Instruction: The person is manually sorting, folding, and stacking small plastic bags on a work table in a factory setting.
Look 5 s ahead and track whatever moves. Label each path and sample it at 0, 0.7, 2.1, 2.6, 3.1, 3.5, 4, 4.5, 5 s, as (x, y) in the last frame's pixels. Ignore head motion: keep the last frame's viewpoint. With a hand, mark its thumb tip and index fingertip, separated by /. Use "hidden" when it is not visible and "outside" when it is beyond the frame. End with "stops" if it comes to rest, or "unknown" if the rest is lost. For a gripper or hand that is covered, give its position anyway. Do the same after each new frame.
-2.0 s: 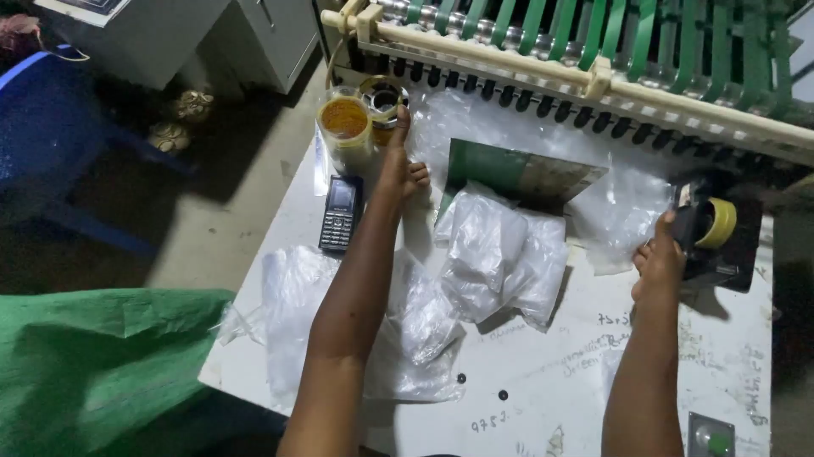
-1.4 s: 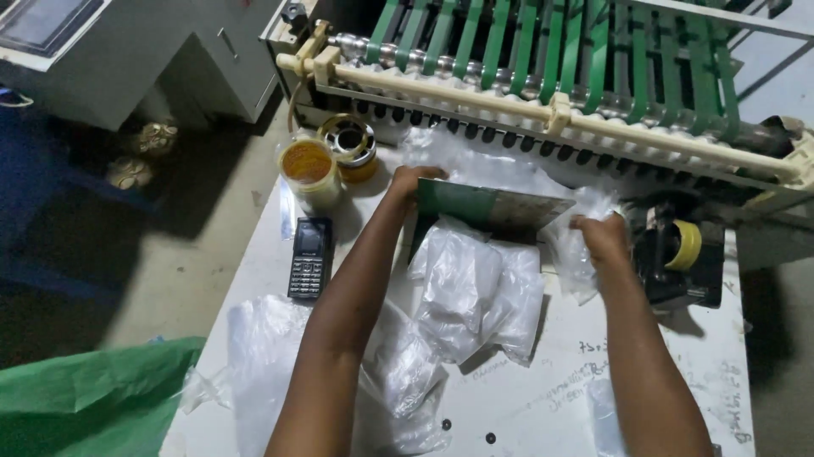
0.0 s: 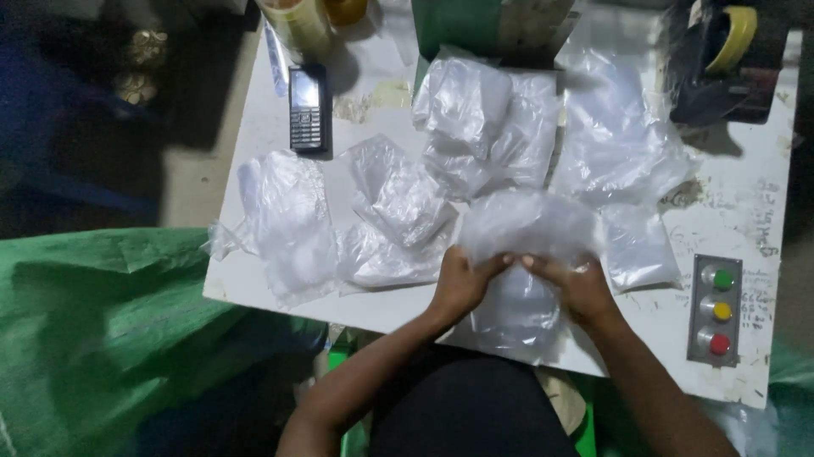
stack of clear plastic bags: (524, 254) (464, 372) (508, 295) (528, 288) (524, 309) (561, 297) (554, 295) (602, 305) (523, 302)
single clear wrapper bag: hidden hidden hidden (288, 227) (292, 231) (424, 293) (532, 270) (526, 269) (535, 257)
left hand: (517, 257)/(507, 252) (441, 356)/(440, 329) (496, 267)/(501, 257) (313, 241)/(297, 237) (287, 250)/(283, 254) (398, 267)/(414, 246) (503, 292)/(490, 262) (492, 249)/(493, 253) (483, 254)/(487, 236)
right hand: (515, 259)/(520, 251) (488, 393)/(448, 352) (503, 302)/(526, 258) (520, 309)/(528, 290) (517, 324)/(522, 294) (543, 305)/(558, 280) (561, 335)/(549, 294) (608, 314)/(613, 288) (525, 308)/(513, 266)

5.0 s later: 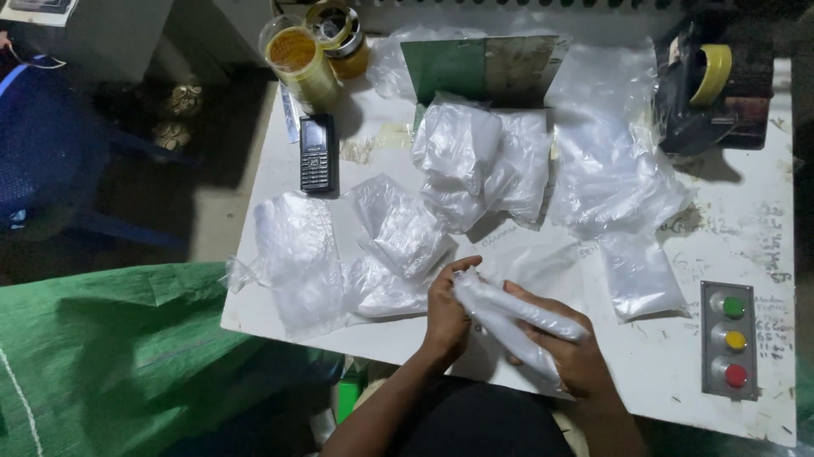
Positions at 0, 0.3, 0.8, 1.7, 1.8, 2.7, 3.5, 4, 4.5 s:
stack of clear plastic bags: (519, 324) (583, 314) (534, 325) (530, 263) (515, 258) (515, 309) (509, 321) (514, 351) (508, 354)
single clear wrapper bag: (528, 279) (553, 277) (530, 280) (523, 243) (507, 245) (505, 300) (505, 314) (511, 344) (508, 349)
left hand: (478, 277)/(481, 259) (466, 295)/(476, 302) (492, 309)/(490, 311) (536, 290)/(538, 285) (551, 310)/(551, 303) (520, 299)/(524, 259) (476, 287)/(474, 269) (496, 307)/(496, 291) (504, 332)/(494, 336)
right hand: (519, 331)/(507, 289) (619, 307)/(609, 299) (553, 330)/(545, 317) (549, 296)/(545, 286) (549, 293)/(537, 289) (548, 301)/(527, 303) (524, 322)/(540, 295) (521, 301)/(512, 290) (534, 331)/(530, 332)

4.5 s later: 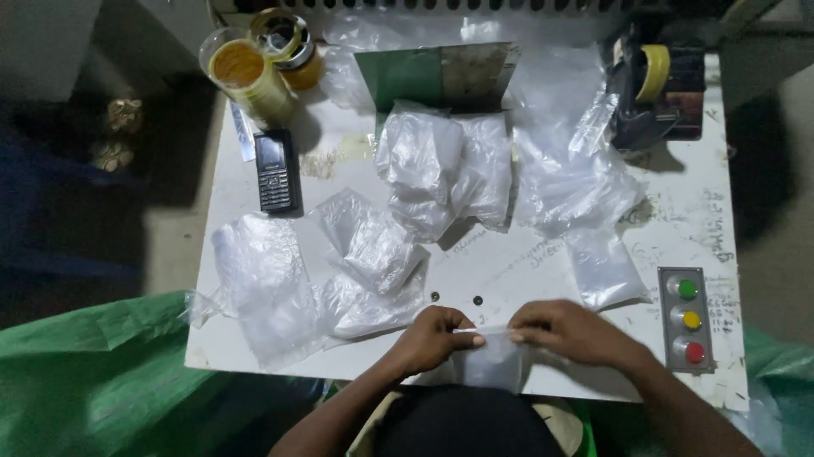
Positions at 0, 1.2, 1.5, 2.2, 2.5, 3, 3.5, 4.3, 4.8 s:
stack of clear plastic bags: (490, 359) (488, 294) (443, 289) (390, 260) stops
stack of clear plastic bags: (576, 175) (576, 175) (576, 175) (555, 183) (500, 294) (517, 285) (469, 394) (474, 373) (495, 337)
single clear wrapper bag: (490, 357) (486, 293) (439, 291) hidden hidden hidden hidden hidden hidden
left hand: (484, 340)/(475, 345) (493, 301)/(489, 301) (422, 285)/(424, 288) (469, 306)/(459, 270) (485, 246)/(482, 245) (503, 308)/(491, 298) (440, 382)/(454, 382) (460, 312)/(508, 335) (479, 317)/(481, 316)
right hand: (513, 337)/(509, 338) (495, 289)/(508, 310) (495, 283)/(501, 273) (565, 178)/(553, 178) (569, 265)/(540, 265) (509, 310)/(519, 299) (509, 442)/(478, 357) (498, 384)/(497, 362) (492, 344)/(510, 292)

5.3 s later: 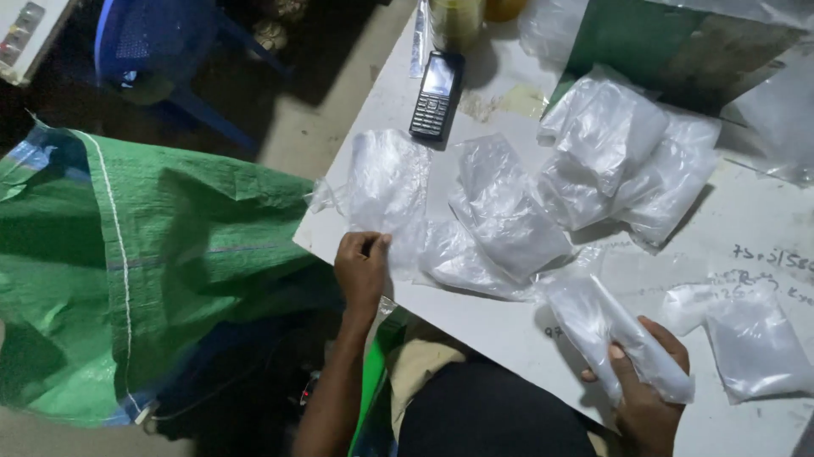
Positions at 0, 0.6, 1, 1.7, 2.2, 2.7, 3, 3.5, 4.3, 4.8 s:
stack of clear plastic bags: (613, 336) (772, 441) (662, 377) (626, 373) (659, 333) (620, 325) (671, 308) (603, 293) (619, 318) (600, 290)
single clear wrapper bag: (385, 203) (609, 348) (649, 337) (596, 351) (646, 301) (613, 304) (686, 295) (609, 286) (635, 314) (615, 278)
left hand: (384, 239)/(381, 240) (592, 313)/(618, 345) (593, 319)/(590, 318) (570, 330)/(575, 322) (606, 325)/(621, 309) (620, 358)/(629, 354) (646, 378)/(667, 374) (633, 370)/(662, 350) (609, 302)/(611, 268) (647, 357)/(637, 291)
right hand: (610, 347)/(641, 322) (751, 429)/(764, 441) (644, 414)/(649, 372) (644, 394)/(654, 363) (657, 346)/(673, 325) (629, 343)/(634, 328) (662, 355)/(680, 347) (642, 339)/(615, 317) (636, 358)/(656, 331) (595, 318)/(597, 298)

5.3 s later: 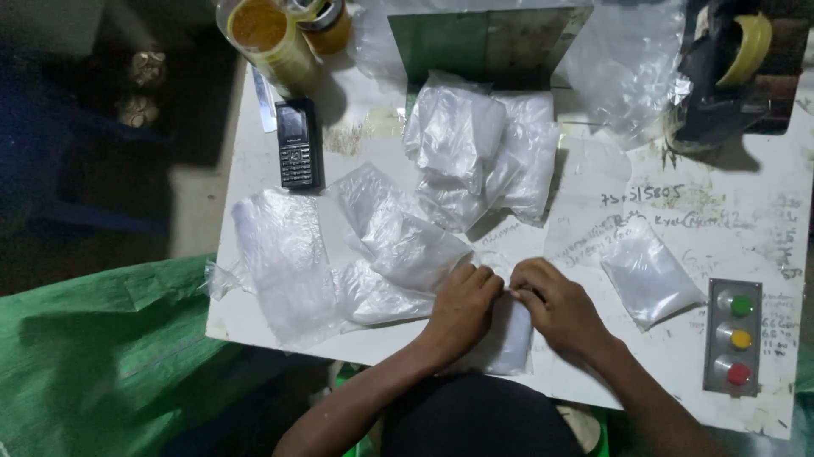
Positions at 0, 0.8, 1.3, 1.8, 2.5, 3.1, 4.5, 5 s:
stack of clear plastic bags: (502, 333) (491, 318) (463, 299) (518, 313) (507, 268) stops
stack of clear plastic bags: hidden (397, 12) (397, 12) (397, 12) (397, 12) outside (553, 313) (489, 381)
stack of clear plastic bags: (617, 76) (617, 76) (617, 76) (617, 76) (617, 76) (643, 60) (614, 204) (614, 204)
single clear wrapper bag: (502, 333) (491, 318) (463, 298) (518, 312) hidden hidden hidden hidden
left hand: (497, 293)/(497, 290) (490, 319)/(481, 321) (464, 310)/(460, 299) (530, 301)/(529, 306) (327, 18)/(359, 46) (398, 37)/(378, 21) (472, 346)/(467, 299) (451, 384)/(461, 369)
right hand: (512, 290)/(506, 287) (654, 207)/(644, 200) (745, 124)/(737, 138) (537, 292)/(544, 320) (650, 54)/(655, 88) (620, 80)/(653, 55) (526, 330)/(529, 307) outside/(481, 383)

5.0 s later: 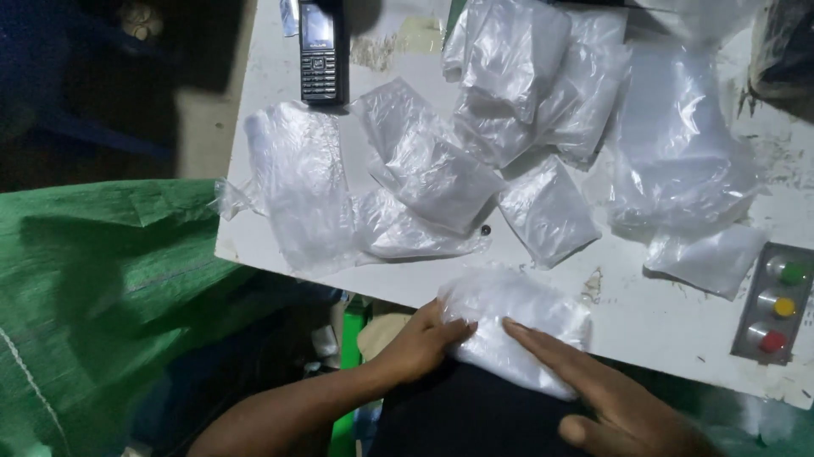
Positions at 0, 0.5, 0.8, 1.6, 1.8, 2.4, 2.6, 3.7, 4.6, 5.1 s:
stack of clear plastic bags: (515, 324) (491, 357) (499, 354) (536, 280) (558, 279) (725, 292) (612, 300) (531, 317) (559, 226) (565, 240)
single clear wrapper bag: hidden hidden hidden (294, 197) (299, 193) (531, 281) (530, 270) (521, 294) (561, 217) (565, 231)
left hand: (473, 323)/(483, 311) (546, 387)/(581, 345) (520, 297)/(558, 315) (428, 232)/(424, 207) (321, 216)/(304, 218) (517, 229)/(527, 242) (485, 219)/(545, 248) (502, 275)/(483, 272) (611, 296)/(612, 285) (577, 323)/(597, 313)
right hand: (553, 411)/(507, 325) (569, 401)/(513, 339) (513, 370)/(488, 337) (538, 287)/(550, 252) (557, 283)/(571, 265) (678, 305)/(733, 292) (625, 323)/(628, 289) (551, 331)/(545, 303) (578, 280)/(586, 264) (598, 263)/(577, 273)

